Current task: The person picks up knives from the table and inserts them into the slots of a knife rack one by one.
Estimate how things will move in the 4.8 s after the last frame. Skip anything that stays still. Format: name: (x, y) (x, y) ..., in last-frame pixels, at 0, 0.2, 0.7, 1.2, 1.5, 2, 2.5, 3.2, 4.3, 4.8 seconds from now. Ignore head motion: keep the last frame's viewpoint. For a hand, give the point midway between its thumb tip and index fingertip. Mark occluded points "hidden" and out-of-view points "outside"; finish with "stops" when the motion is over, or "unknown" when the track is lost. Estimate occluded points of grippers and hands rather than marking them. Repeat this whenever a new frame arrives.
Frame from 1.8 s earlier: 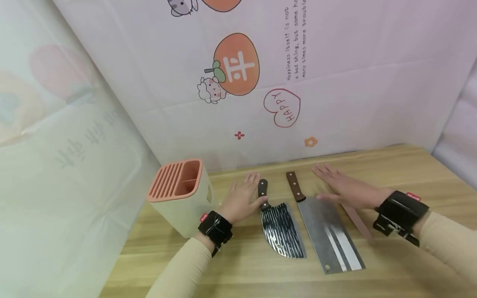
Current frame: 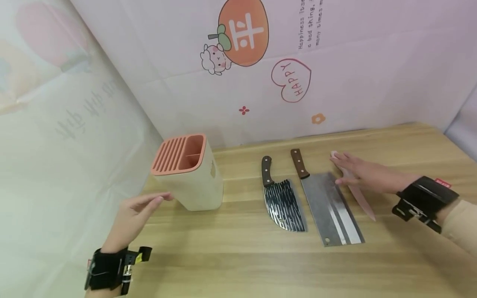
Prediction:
small pink knife: (353, 186) (353, 186) (353, 186) (353, 186) (349, 185) (347, 183) (355, 182) (325, 159) (264, 127) (245, 108)
left hand: (171, 196) (155, 191) (164, 172) (169, 169) (170, 169) (170, 169) (170, 169) (171, 170) stops
right hand: (338, 168) (338, 168) (334, 161) (335, 159) (337, 155) (340, 161) (343, 154) (314, 130) (272, 93) (265, 74)

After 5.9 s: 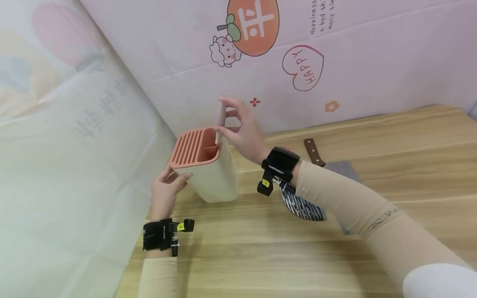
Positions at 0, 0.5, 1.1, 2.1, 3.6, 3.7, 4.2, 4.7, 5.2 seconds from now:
small pink knife: (219, 132) (212, 143) stops
steel cleaver with brown wooden handle: (339, 174) (339, 174) (339, 174) (339, 174) (339, 194) (339, 193) (344, 187) (354, 181) (341, 155)
right hand: (222, 113) (212, 136) (215, 142) (259, 153) (314, 142) (314, 143) (318, 148) (321, 133) (308, 94)

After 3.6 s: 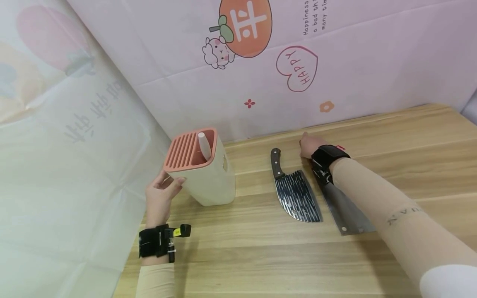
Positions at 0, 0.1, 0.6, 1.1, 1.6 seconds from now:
steel cleaver with brown wooden handle: (335, 195) (335, 194) (340, 188) (350, 182) (335, 156)
right hand: (309, 142) (309, 144) (313, 148) (316, 134) (302, 95)

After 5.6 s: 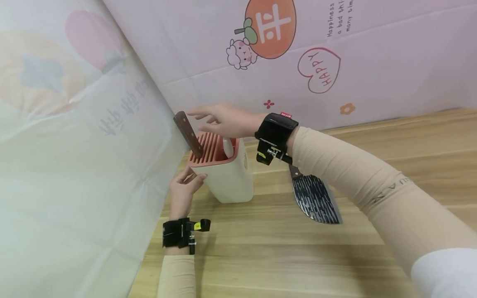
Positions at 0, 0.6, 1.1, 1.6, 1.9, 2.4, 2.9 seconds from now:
black textured curved cleaver: (312, 190) (312, 190) (312, 190) (312, 190) (316, 192) (324, 189) (337, 172)
right hand: (197, 121) (251, 133) (275, 153) (289, 160) (294, 168) (301, 164) (300, 138)

